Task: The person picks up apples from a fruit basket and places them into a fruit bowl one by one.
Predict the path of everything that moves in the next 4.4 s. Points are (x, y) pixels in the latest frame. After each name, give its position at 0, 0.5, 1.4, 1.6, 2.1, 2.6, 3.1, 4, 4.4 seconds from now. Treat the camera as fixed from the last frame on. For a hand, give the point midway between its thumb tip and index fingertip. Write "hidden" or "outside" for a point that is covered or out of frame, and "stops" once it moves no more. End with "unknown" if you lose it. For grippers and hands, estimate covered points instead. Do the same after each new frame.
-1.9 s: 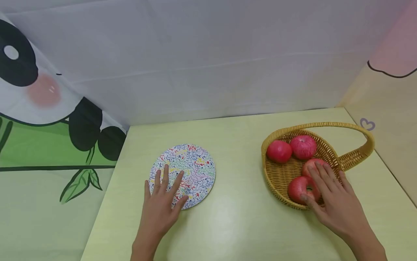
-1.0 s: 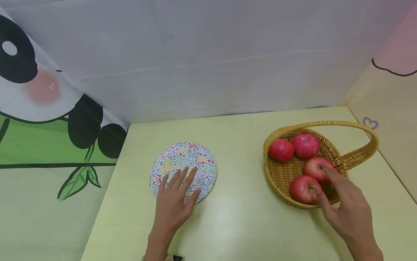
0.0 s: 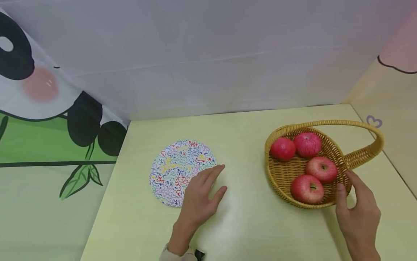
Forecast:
left hand: (220, 176) (236, 176) (252, 176) (255, 175) (263, 175) (273, 177) (279, 178) (291, 183) (295, 184)

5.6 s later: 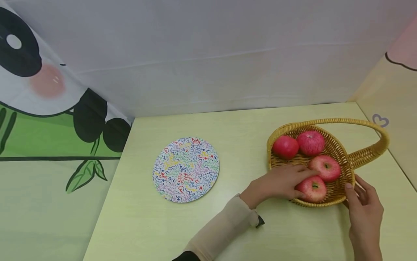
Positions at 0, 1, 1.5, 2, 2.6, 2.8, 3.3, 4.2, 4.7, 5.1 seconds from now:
red apple: (311, 188) (312, 189) (312, 189) (311, 189) (312, 187) (312, 186) (315, 179) (298, 176) (285, 172) (272, 171)
left hand: (306, 184) (308, 187) (307, 187) (308, 188) (308, 187) (310, 187) (313, 180) (296, 176) (280, 173) (267, 173)

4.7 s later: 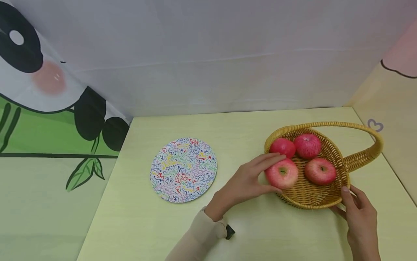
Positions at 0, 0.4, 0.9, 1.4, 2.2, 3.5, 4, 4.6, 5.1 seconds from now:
red apple: (281, 173) (269, 172) (250, 165) (228, 158) (196, 151) (176, 152) (173, 155) stops
left hand: (276, 175) (264, 174) (245, 167) (224, 159) (191, 150) (170, 150) (166, 151) stops

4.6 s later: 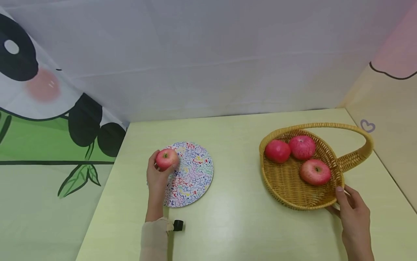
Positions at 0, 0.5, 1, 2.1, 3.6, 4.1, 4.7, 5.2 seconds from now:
left hand: (161, 157) (162, 157) (161, 156) (165, 152) (229, 167) (250, 174) (279, 181) (295, 177)

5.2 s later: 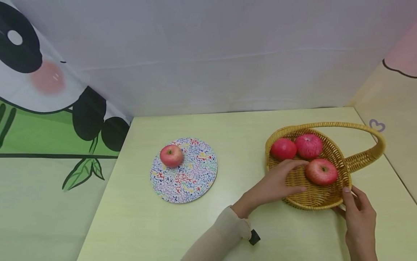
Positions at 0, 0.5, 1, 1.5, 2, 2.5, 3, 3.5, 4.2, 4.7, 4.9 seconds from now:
red apple: (321, 172) (321, 172) (321, 172) (322, 172) (325, 172) (326, 173) (327, 173) (328, 177) (318, 182) (312, 184) (310, 186)
left hand: (301, 176) (309, 172) (311, 169) (316, 170) (319, 171) (323, 172) (324, 173) (324, 176) (316, 181) (310, 183) (308, 185)

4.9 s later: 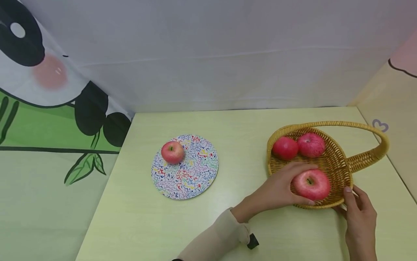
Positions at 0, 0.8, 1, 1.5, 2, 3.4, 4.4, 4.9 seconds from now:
red apple: (311, 185) (286, 181) (278, 178) (254, 164) (233, 156) (201, 148) stops
left hand: (309, 184) (284, 181) (275, 177) (251, 164) (230, 154) (196, 145) stops

